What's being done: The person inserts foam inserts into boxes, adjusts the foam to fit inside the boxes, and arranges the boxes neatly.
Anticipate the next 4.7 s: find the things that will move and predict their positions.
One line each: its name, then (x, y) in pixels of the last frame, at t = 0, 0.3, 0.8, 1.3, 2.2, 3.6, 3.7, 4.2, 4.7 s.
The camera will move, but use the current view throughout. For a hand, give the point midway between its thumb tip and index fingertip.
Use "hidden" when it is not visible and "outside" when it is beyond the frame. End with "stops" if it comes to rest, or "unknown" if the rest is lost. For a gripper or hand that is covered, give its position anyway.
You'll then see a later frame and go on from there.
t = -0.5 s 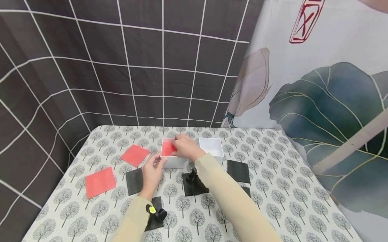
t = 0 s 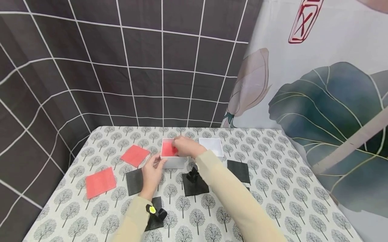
left hand: (166, 156) (166, 156) (166, 156) (167, 156) (166, 157) (188, 183) (189, 184) stops
right hand: (177, 153) (179, 154) (178, 153) (174, 151) (193, 154) (220, 152) stops

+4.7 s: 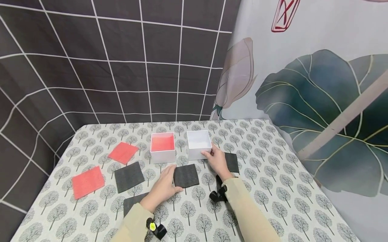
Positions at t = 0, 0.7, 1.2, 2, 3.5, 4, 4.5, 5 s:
black square foam insert: (186, 176) (186, 176) (186, 176) (196, 147) (200, 141) (205, 142) (205, 142) (202, 144)
left hand: (181, 177) (183, 179) (183, 179) (192, 150) (199, 144) (211, 145) (211, 148) (204, 144)

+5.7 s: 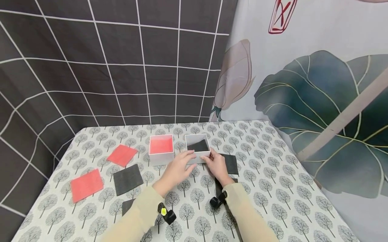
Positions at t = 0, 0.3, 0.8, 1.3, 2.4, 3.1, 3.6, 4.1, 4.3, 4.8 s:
black square foam insert: (127, 206) (127, 206) (127, 206) (136, 216) (144, 205) (161, 186) (181, 167) (194, 153) (196, 148) (200, 143)
left hand: (198, 161) (194, 173) (157, 194) (140, 209) (146, 207) (164, 188) (184, 168) (196, 155) (198, 150) (200, 145)

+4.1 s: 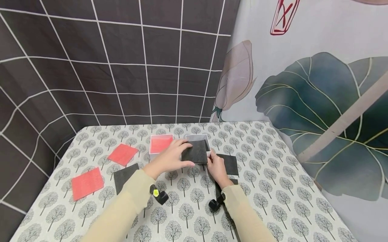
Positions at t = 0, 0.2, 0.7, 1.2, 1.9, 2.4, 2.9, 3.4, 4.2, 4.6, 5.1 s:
black square foam insert: (194, 152) (196, 147) (200, 143) (199, 143) (199, 143) (200, 143) (200, 143) (202, 144) (204, 145) (202, 145) (198, 147)
left hand: (196, 155) (199, 150) (201, 145) (201, 145) (201, 145) (200, 146) (201, 147) (206, 146) (207, 151) (208, 149) (199, 165)

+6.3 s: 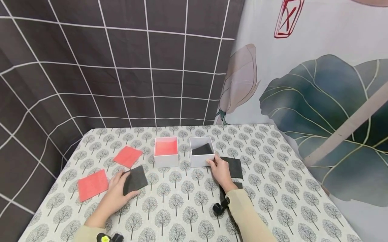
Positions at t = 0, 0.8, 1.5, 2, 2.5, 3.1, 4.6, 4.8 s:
black square foam insert: (135, 180) (144, 185) (164, 187) (166, 187) (177, 182) (191, 168) (203, 146) (203, 146)
left hand: (136, 183) (147, 187) (165, 189) (167, 189) (179, 185) (193, 172) (205, 149) (206, 149)

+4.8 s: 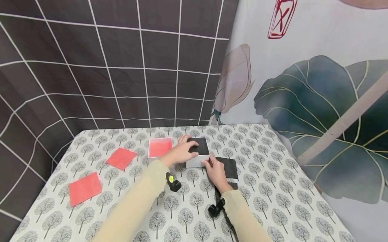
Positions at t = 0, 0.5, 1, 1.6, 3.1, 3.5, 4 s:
left hand: (201, 150) (197, 145) (196, 148) (196, 153) (182, 156) (150, 167) (102, 186)
right hand: (206, 157) (206, 157) (207, 156) (206, 156) (198, 159) (177, 163) (173, 160)

